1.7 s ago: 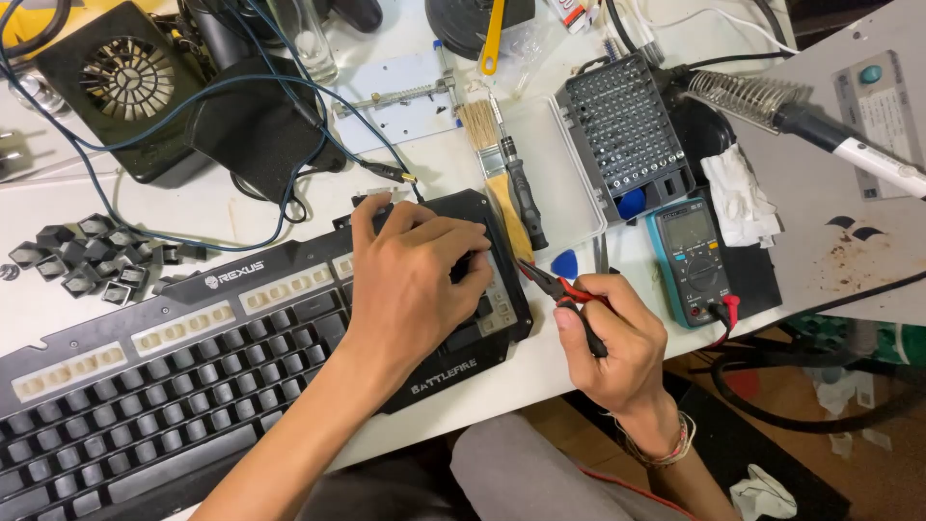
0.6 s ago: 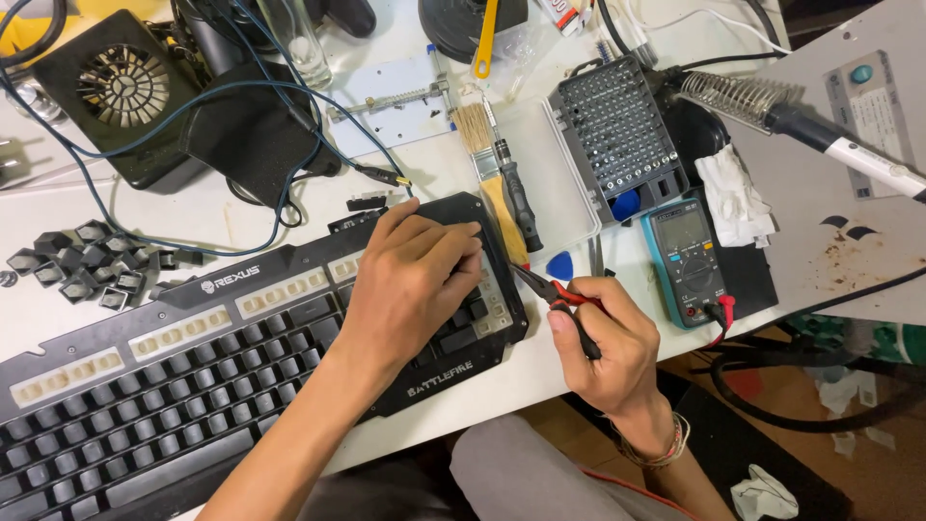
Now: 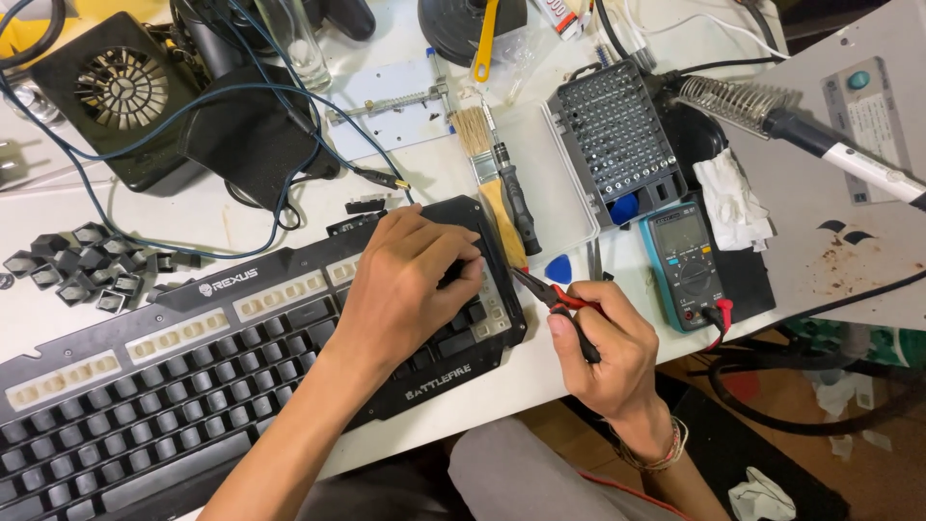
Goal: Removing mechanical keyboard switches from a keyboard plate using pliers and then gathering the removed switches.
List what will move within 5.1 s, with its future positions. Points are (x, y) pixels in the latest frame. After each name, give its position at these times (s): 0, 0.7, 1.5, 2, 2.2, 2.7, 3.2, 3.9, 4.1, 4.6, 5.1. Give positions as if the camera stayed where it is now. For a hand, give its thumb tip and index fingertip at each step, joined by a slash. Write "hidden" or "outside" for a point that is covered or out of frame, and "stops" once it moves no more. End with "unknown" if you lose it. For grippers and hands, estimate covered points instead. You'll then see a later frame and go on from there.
red and black needle-nose pliers: (560, 301) (558, 303) (552, 306) (545, 307) (543, 306) (537, 307) (536, 296) (519, 289) stops
left hand: (473, 258)/(471, 260) (475, 258)/(477, 244) (471, 252)/(472, 260) (438, 263)/(470, 254) (427, 260)/(468, 244) (406, 261)/(454, 233) (404, 264)/(470, 231) (471, 258)/(475, 243) (473, 258)/(474, 245) (486, 260)/(487, 239) (489, 246)/(475, 240)
right hand: (558, 308)/(573, 348) (557, 309)/(574, 351) (553, 311)/(570, 351) (543, 315)/(562, 352) (542, 314)/(563, 352) (533, 314)/(559, 352) (537, 310)/(557, 330) (514, 302)/(535, 324) (514, 303)/(535, 324) (514, 299)/(543, 318) (508, 302)/(534, 320)

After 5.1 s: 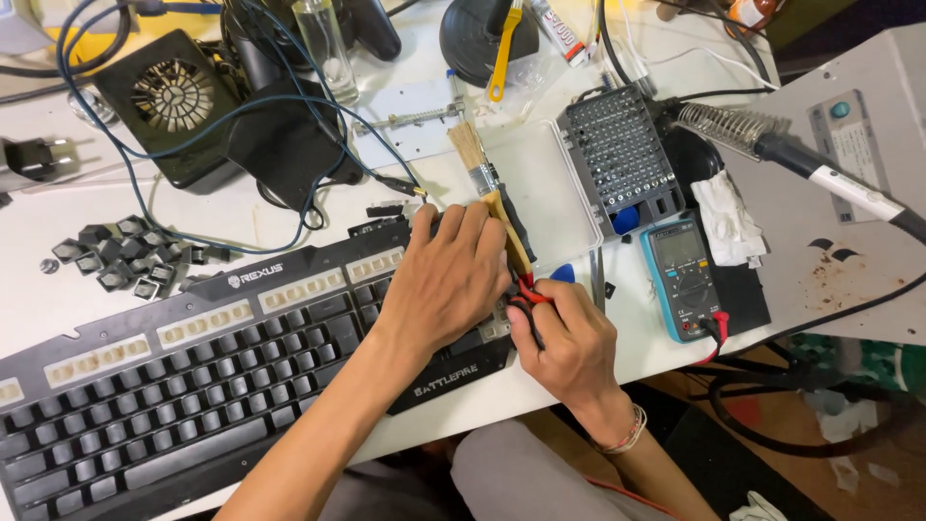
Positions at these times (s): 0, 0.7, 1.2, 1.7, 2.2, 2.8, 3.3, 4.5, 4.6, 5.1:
red and black needle-nose pliers: (522, 295) (520, 297) (533, 347) (523, 351) (513, 347) (521, 308) (532, 352) (514, 288) (533, 297) (523, 308)
left hand: (496, 251)/(482, 246) (434, 279)/(426, 247) (492, 355)/(475, 285) (481, 316)/(480, 301) (504, 307)/(474, 293) (458, 287)/(449, 274) (479, 310)/(487, 288) (412, 257)/(420, 238) (383, 244)/(403, 220) (363, 265)/(371, 268)
right hand: (511, 306)/(536, 325) (518, 304)/(548, 336) (529, 357)/(555, 364) (515, 364)/(539, 375) (504, 361)/(522, 364) (524, 317)/(539, 326) (528, 364)/(567, 382) (515, 300)/(528, 303) (532, 308)/(552, 323) (524, 321)/(547, 337)

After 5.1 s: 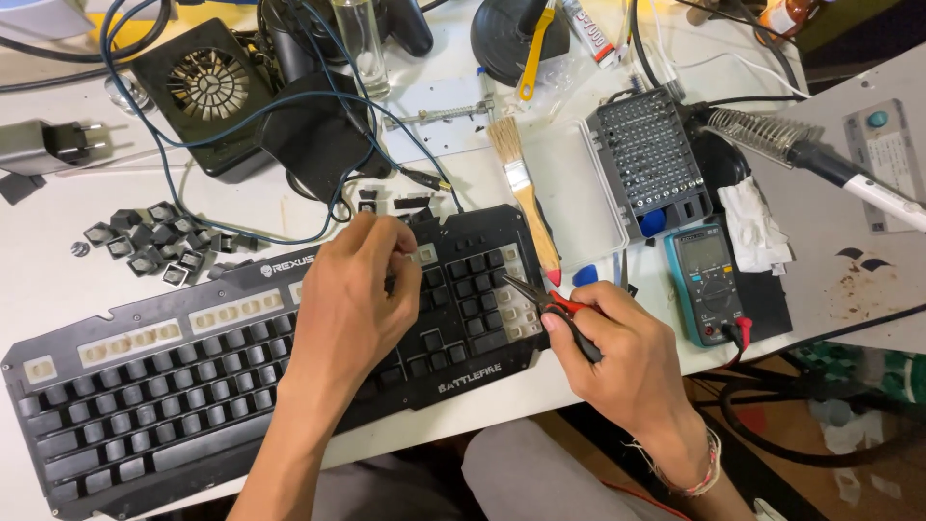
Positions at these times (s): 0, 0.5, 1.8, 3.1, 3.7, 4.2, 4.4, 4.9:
red and black needle-nose pliers: (551, 305) (547, 316) (557, 287) (493, 260) (533, 284) (525, 273) (528, 281) (500, 255)
left hand: (397, 256)/(405, 259) (485, 295)/(496, 269) (465, 252)/(487, 236) (418, 213)/(418, 190) (447, 248)/(455, 229) (490, 250)/(464, 247) (482, 246)/(464, 247) (439, 205)/(433, 206)
right hand: (553, 318)/(574, 335) (547, 328)/(576, 349) (555, 300)/(583, 323) (485, 273)/(517, 294) (528, 291)/(559, 318) (524, 282)/(560, 291) (524, 289)/(555, 306) (498, 264)/(528, 287)

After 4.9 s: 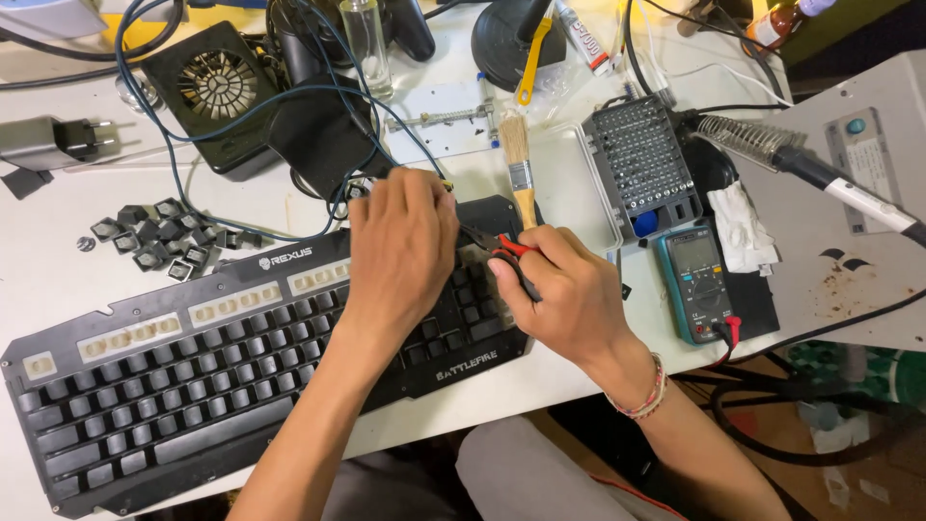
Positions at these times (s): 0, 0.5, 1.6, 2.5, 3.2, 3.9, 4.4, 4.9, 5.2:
red and black needle-nose pliers: (501, 252) (535, 289) (512, 252) (511, 284) (526, 270) (509, 276) (516, 285) (475, 227) (511, 260)
left hand: (443, 202)/(437, 203) (485, 263)/(480, 265) (436, 211)/(425, 199) (463, 242)/(448, 247) (458, 255)/(452, 243) (478, 254)/(458, 267) (479, 256)/(456, 268) (421, 188)/(411, 201) (433, 294)/(438, 251)
right hand: (498, 259)/(527, 282) (533, 297)/(568, 316) (503, 258)/(534, 286) (503, 291)/(536, 308) (521, 276)/(558, 300) (508, 280)/(551, 286) (510, 297)/(546, 307) (469, 235)/(506, 250) (507, 266)/(544, 282)

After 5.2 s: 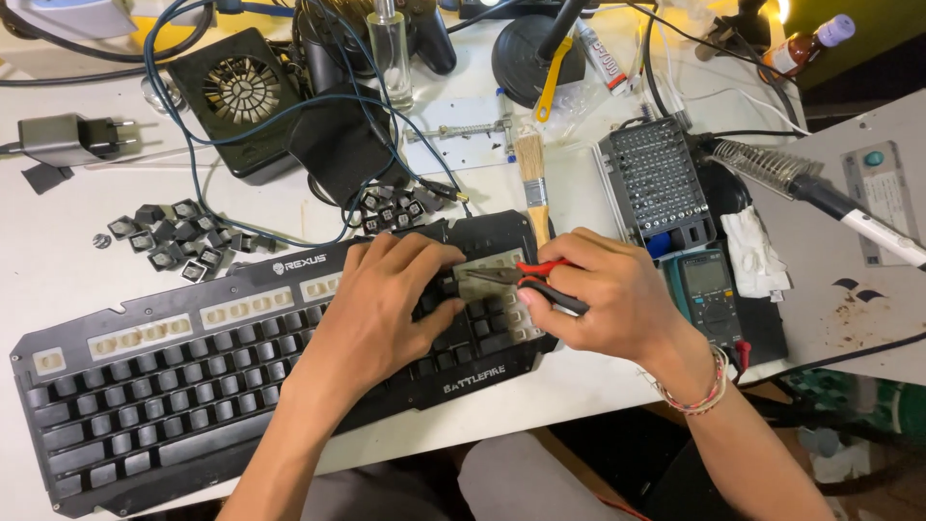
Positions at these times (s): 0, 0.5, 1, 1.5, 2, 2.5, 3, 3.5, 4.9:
red and black needle-nose pliers: (528, 276) (503, 243) (578, 326) (567, 365) (547, 374) (546, 376) (548, 376) (535, 377) (521, 378)
black keycap: (447, 285) (418, 218) hidden hidden hidden hidden hidden hidden hidden
left hand: (448, 307)/(456, 264) (418, 233)/(422, 199) (505, 359)/(504, 303) (512, 352)/(508, 326) (522, 356)/(520, 329) (523, 344)/(510, 325) (530, 332)/(516, 322) (509, 374)/(516, 334) (493, 370)/(515, 329)
right hand: (525, 283)/(561, 300) (499, 249)/(533, 270) (583, 336)/(623, 358) (567, 374)/(600, 384) (538, 386)/(562, 394) (539, 385)/(566, 399) (542, 385)/(562, 395) (531, 388)/(560, 397) (514, 390)/(540, 399)

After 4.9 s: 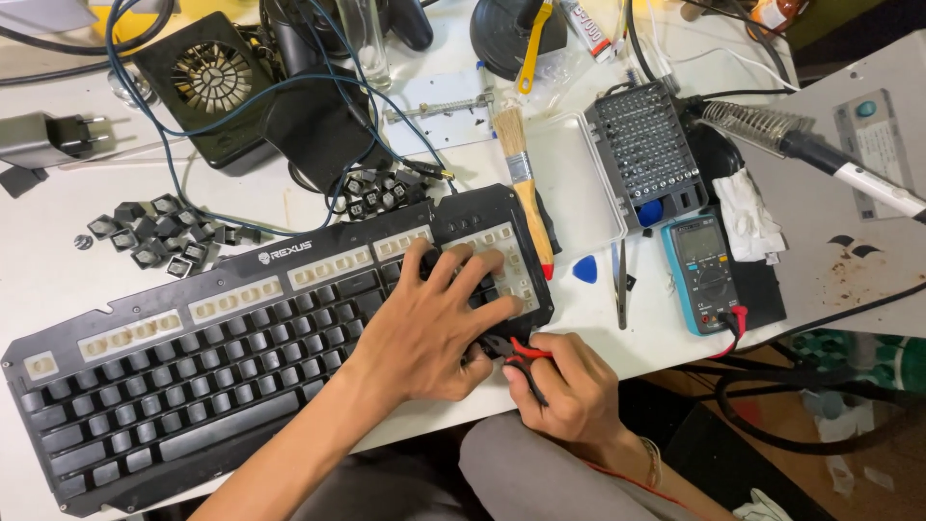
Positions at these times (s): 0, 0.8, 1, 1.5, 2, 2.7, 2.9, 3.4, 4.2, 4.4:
red and black needle-nose pliers: (517, 355) (523, 334) (517, 309) (541, 272) (551, 320) (544, 327) (544, 327) (524, 290) (553, 291) (547, 298)
left hand: (487, 349)/(506, 305) (479, 308)/(496, 285) (490, 299)/(483, 267) (437, 259)/(454, 210) (500, 322)/(498, 276) (495, 308)/(497, 289) (498, 310)/(497, 289) (439, 300)/(491, 266) (481, 289)/(496, 259) (485, 300)/(499, 276)
right hand: (510, 366)/(537, 374) (519, 346)/(533, 354) (511, 321)/(526, 324) (531, 280)/(561, 311) (548, 332)/(587, 344) (540, 340)/(561, 344) (538, 339)/(556, 340) (519, 302)/(541, 308) (555, 297)/(595, 319) (551, 304)/(587, 323)

